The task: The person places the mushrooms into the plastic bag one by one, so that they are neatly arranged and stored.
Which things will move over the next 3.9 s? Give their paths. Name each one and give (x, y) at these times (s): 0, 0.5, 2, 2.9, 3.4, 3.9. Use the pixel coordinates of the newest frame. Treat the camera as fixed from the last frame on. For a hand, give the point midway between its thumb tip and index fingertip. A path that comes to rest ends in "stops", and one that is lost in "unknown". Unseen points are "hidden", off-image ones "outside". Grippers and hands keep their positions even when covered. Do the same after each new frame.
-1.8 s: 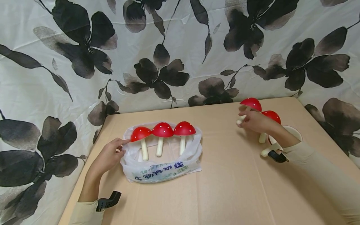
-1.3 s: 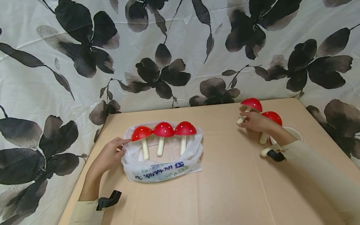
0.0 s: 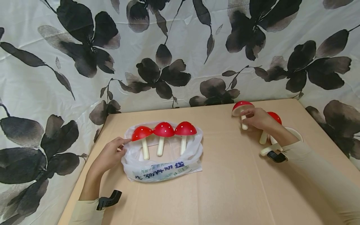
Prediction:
red-capped toy mushroom: (243, 111) (245, 112) (225, 109) (201, 110) (187, 112) (173, 117)
right hand: (241, 118) (242, 118) (224, 115) (200, 119) (186, 121) (172, 127)

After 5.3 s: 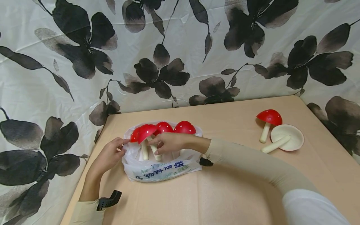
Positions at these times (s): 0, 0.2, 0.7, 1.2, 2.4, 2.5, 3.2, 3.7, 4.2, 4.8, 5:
red-capped toy mushroom: (148, 136) (152, 142) (153, 143) (152, 143) (134, 148) stops
right hand: (150, 153) (156, 161) (164, 145) (150, 134) (133, 144) (133, 146) (151, 135) (181, 129) (207, 124) (229, 122) (236, 121)

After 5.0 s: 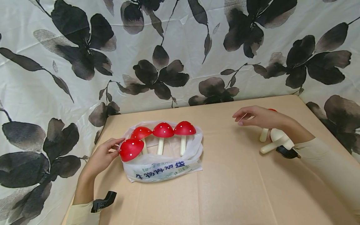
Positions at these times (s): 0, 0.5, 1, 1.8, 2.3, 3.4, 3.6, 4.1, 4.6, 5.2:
red-capped toy mushroom: (282, 139) (282, 139) (282, 139) (285, 136) (286, 134) (258, 117) (252, 115) (241, 116) (233, 115) (217, 113)
right hand: (236, 121) (252, 122) (264, 130) (277, 144) (282, 141) (262, 126) (258, 121) (248, 121) (236, 121) (221, 121)

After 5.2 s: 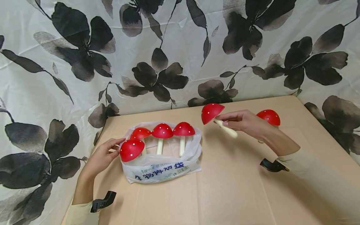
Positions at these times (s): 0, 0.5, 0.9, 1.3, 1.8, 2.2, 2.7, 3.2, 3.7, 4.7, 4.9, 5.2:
red-capped toy mushroom: (214, 116) (202, 114) (190, 117) (176, 121) (165, 124) (159, 132) (155, 135) (154, 138) (155, 142) (151, 144) (152, 146) (153, 150)
right hand: (220, 122) (205, 122) (193, 125) (181, 127) (169, 133) (166, 139) (161, 142) (158, 146) (161, 151) (151, 142) (152, 144) (154, 148)

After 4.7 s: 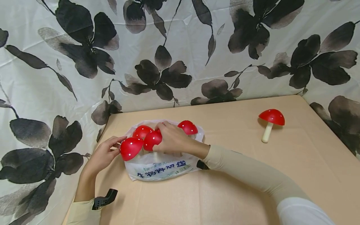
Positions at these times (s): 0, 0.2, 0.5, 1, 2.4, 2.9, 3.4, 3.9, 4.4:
red-capped toy mushroom: (154, 142) (154, 144) (155, 149) (155, 149) (158, 149) (160, 153) (156, 148) (158, 148) (154, 149)
right hand: (153, 140) (154, 143) (157, 146) (160, 147) (161, 148) (161, 151) (157, 148) (161, 146) (157, 145)

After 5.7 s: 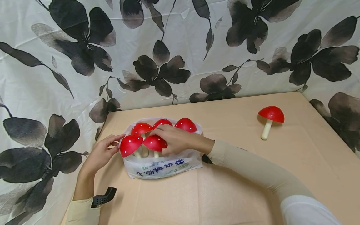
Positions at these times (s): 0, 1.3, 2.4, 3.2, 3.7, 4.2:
red-capped toy mushroom: (155, 144) (152, 154) (157, 140) (156, 145) stops
right hand: (154, 147) (151, 155) (156, 138) (158, 143) (156, 143) (164, 140)

